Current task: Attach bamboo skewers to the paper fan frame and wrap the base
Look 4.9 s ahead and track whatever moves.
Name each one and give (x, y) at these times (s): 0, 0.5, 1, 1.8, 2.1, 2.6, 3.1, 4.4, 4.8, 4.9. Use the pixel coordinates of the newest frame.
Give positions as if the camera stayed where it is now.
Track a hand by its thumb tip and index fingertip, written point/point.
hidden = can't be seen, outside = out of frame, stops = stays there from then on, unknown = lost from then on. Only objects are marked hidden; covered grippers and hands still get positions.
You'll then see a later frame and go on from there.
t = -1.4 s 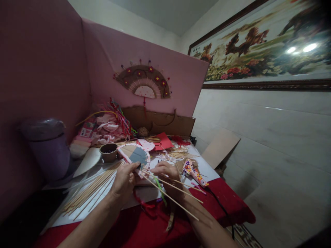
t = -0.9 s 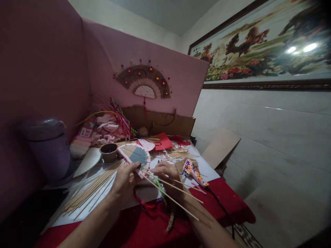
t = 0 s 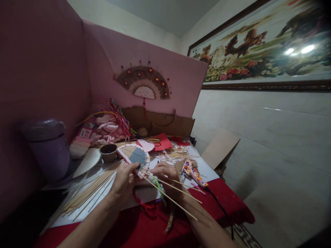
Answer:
semicircular fan frame with skewers: (134, 156) (135, 156) (135, 156) (134, 155) (135, 155) (134, 155) (135, 155) (137, 154) (145, 156) (148, 157)
left hand: (143, 163)/(143, 165) (143, 163)/(143, 165) (144, 164)/(141, 165) (146, 166)/(140, 166) (146, 166)/(141, 165) (146, 166)/(142, 164) (146, 166)/(141, 165) (146, 163)/(144, 163) (151, 165)/(150, 166) (153, 167)/(154, 166)
right hand: (157, 176)/(150, 174) (156, 174)/(150, 174) (156, 174)/(150, 174) (156, 174)/(150, 174) (156, 174)/(150, 174) (156, 174)/(150, 174) (160, 182)/(155, 172) (157, 172)/(151, 168) (168, 156)/(158, 162) (168, 156)/(160, 166)

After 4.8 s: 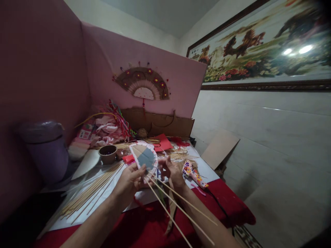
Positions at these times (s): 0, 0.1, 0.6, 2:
semicircular fan frame with skewers: (144, 157) (148, 158) (161, 151) (155, 151)
left hand: (150, 166)/(150, 167) (152, 168)/(153, 167) (119, 146)/(118, 146) (117, 166)/(121, 149)
right hand: (167, 157)/(158, 163) (167, 157)/(160, 168) (166, 152)/(165, 155) (161, 153)/(160, 156)

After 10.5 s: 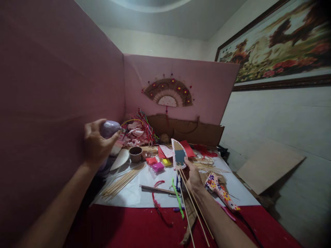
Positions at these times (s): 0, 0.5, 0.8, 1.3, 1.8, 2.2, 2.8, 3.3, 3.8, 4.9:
semicircular fan frame with skewers: (179, 154) (179, 154) (178, 154) (173, 157) (165, 160) (148, 155) (147, 155) (148, 155) (145, 154) (145, 158)
purple tumbler lid: (110, 129) (96, 131) stops
left hand: (119, 131)/(107, 120) (108, 132)/(87, 125) (108, 133)/(95, 129) (156, 147)/(155, 150) (170, 171)/(171, 169) (159, 161)/(158, 162) (159, 162)/(156, 163) (161, 162)/(156, 162) (155, 161)/(153, 161) (154, 165)/(152, 161)
right hand: (182, 158)/(184, 162) (182, 158)/(181, 159) (182, 157)/(181, 159) (181, 158)/(180, 166) (177, 160)/(174, 170) (170, 169)/(169, 163) (172, 169)/(171, 168) (170, 167)/(172, 169) (170, 165)/(170, 175) (180, 165)/(183, 159)

